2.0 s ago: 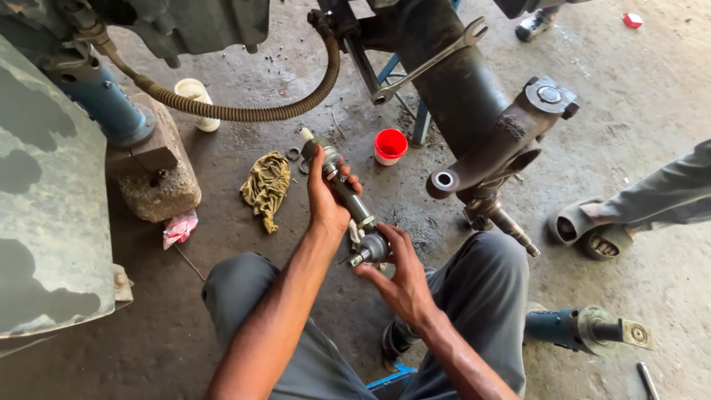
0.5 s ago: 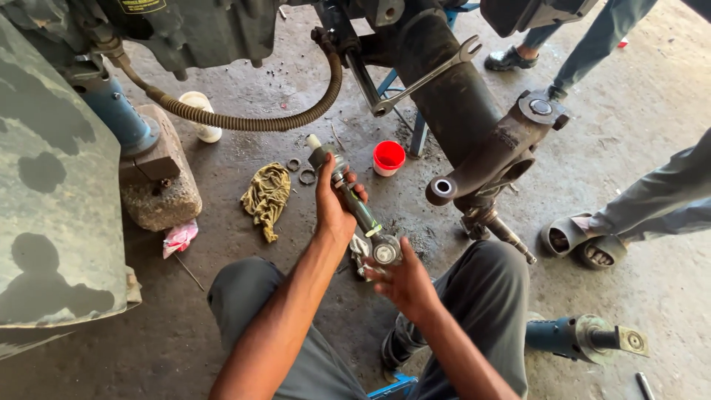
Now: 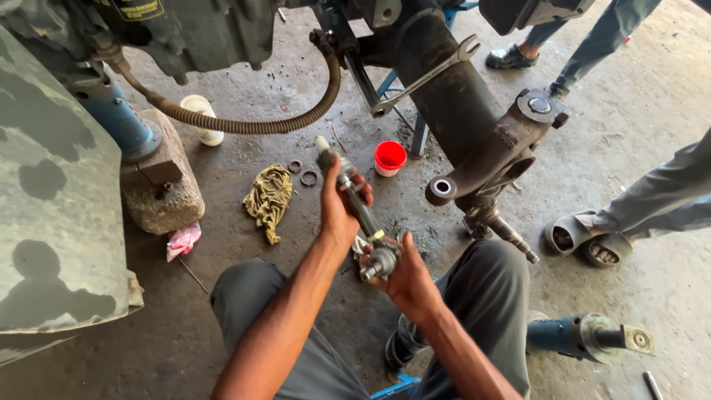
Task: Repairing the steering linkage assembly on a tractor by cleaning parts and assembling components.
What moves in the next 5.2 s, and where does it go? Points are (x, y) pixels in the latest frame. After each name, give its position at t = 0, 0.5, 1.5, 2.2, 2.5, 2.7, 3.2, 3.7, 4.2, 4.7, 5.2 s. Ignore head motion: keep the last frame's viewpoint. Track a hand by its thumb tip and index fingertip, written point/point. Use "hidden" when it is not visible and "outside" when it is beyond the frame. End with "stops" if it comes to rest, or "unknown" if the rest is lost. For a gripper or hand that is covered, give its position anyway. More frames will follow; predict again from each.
steel tie rod with ball joints: (357, 207) (399, 197) (405, 182) (403, 181) (405, 182) (407, 181) (405, 181) (405, 181) (404, 179) stops
left hand: (333, 163)/(352, 174) (385, 150)/(400, 166) (377, 131)/(396, 142) (358, 131)/(379, 144) (375, 135)/(387, 142) (357, 137)/(368, 145) (382, 142)/(382, 150) (374, 138)/(380, 148) (393, 129)/(394, 137) (397, 123)/(396, 135) (384, 123)/(399, 132)
right hand: (408, 233)/(372, 242) (409, 223)/(400, 221) (424, 208)/(410, 208) (429, 208)/(404, 205) (429, 212)/(402, 205) (431, 211)/(403, 204) (431, 212)/(402, 203) (431, 206)/(402, 202) (430, 202)/(403, 200) (429, 194)/(401, 199) (428, 189)/(402, 196)

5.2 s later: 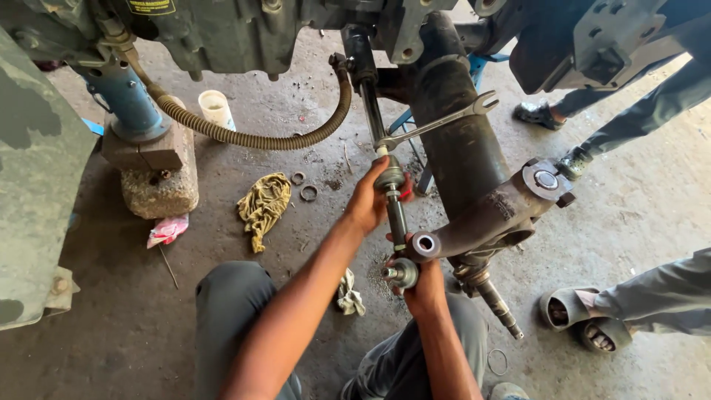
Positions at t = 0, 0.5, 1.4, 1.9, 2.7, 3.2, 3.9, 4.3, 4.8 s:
left hand: (386, 158)/(401, 168) (396, 155)/(401, 166) (391, 150)/(399, 156) (393, 152)/(399, 155) (412, 152)/(403, 155) (410, 153)/(404, 160) (396, 154)/(405, 165) (381, 167)/(382, 175) (403, 206)/(406, 224)
right hand: (418, 235)/(391, 236) (420, 234)/(394, 236) (422, 238)/(410, 239) (417, 235)/(406, 242) (437, 232)/(415, 226) (420, 240)/(411, 239) (434, 251)/(428, 229) (401, 153)/(396, 158) (373, 152)/(376, 157)

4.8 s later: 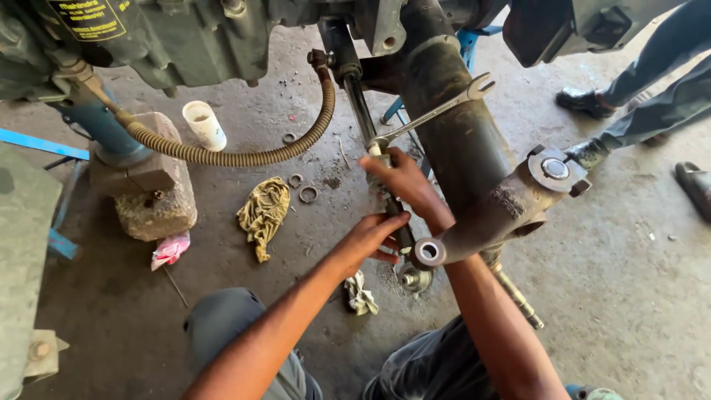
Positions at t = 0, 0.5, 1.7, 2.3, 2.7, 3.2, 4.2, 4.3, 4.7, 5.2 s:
right hand: (368, 155)/(373, 157) (361, 156)/(365, 157) (368, 156)/(356, 164) (360, 167)/(364, 169) (361, 162)/(358, 167) (357, 167)/(364, 168) (357, 170)/(372, 162) (363, 169)/(367, 164) (358, 171)/(370, 165) (353, 168)/(369, 161)

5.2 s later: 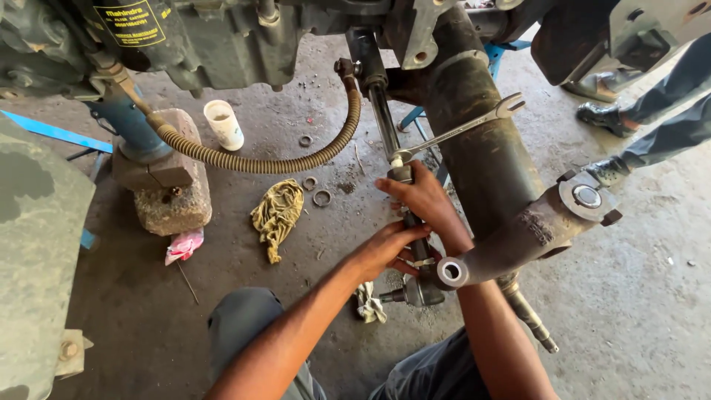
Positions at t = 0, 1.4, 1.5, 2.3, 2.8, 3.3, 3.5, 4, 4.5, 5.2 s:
steel tie rod with ball joints: (413, 227) (410, 225) (411, 226) (408, 219) (408, 219) (412, 216) (412, 215) (407, 210) (410, 207) (413, 213)
left hand: (426, 227)/(432, 233) (427, 224)/(430, 235) (427, 231)/(428, 237) (381, 159)/(388, 174) (384, 151)/(402, 173) (410, 153)/(413, 162) (414, 155)/(415, 164) (426, 204)/(422, 206) (431, 211)/(429, 218) (422, 208)/(425, 225)
right hand: (382, 175)/(396, 169) (393, 167)/(384, 172) (381, 175)/(390, 174) (403, 162)/(384, 173) (403, 164)/(384, 175) (392, 219)/(397, 220) (396, 222)/(400, 219) (399, 215)/(399, 217) (405, 228)/(405, 235) (424, 242)/(427, 240)

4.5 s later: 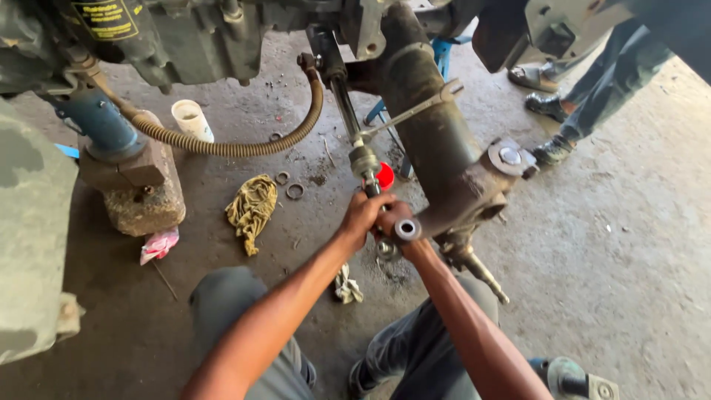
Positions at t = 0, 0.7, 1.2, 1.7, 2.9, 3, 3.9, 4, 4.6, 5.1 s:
steel tie rod with ball joints: (373, 194) (376, 199) (389, 187) (374, 196) (386, 191) (388, 198) (402, 205) (407, 211) (383, 220) (374, 200)
left hand: (391, 195)/(390, 202) (384, 195)/(389, 211) (349, 189)/(369, 203) (397, 208)/(392, 219) (402, 217)/(390, 210) (403, 211)/(393, 213) (424, 213)/(409, 212) (434, 218)/(418, 218) (418, 220)/(412, 226) (412, 188)/(407, 194)
right hand: (371, 215)/(372, 221) (388, 224)/(390, 222) (350, 243)/(347, 242) (360, 269)/(363, 255) (371, 268)/(367, 252) (369, 259)/(370, 251) (445, 243)/(435, 240) (440, 244)/(426, 241) (401, 267)/(398, 265) (393, 246)/(391, 249)

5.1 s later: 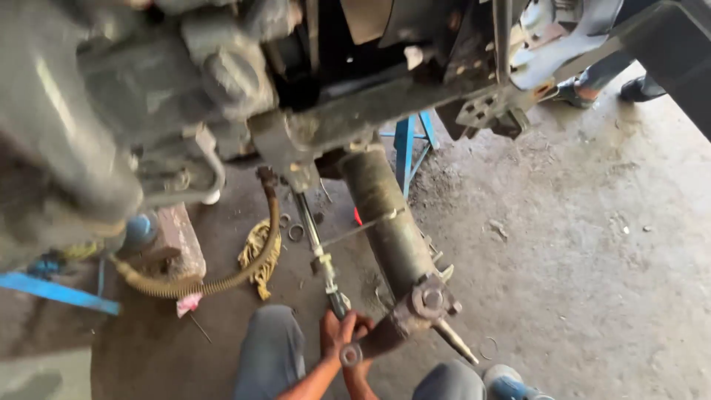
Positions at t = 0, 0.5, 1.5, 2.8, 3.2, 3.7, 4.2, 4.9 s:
steel tie rod with ball joints: (338, 302) (339, 280) (348, 306) (331, 305) (326, 317) (327, 317) (332, 306) (338, 300)
left hand: (356, 312)/(356, 313) (351, 294)/(348, 290) (327, 280)/(340, 271) (330, 264)/(335, 266) (334, 301)/(334, 290) (342, 314)/(343, 310) (346, 305)/(343, 305) (347, 301)/(347, 297)
right hand: (362, 331)/(362, 330) (357, 301)/(355, 298) (346, 309)/(351, 292) (353, 343)/(352, 327) (357, 383)/(364, 355) (333, 367)/(345, 347) (337, 365)/(342, 347) (349, 354)/(350, 332)

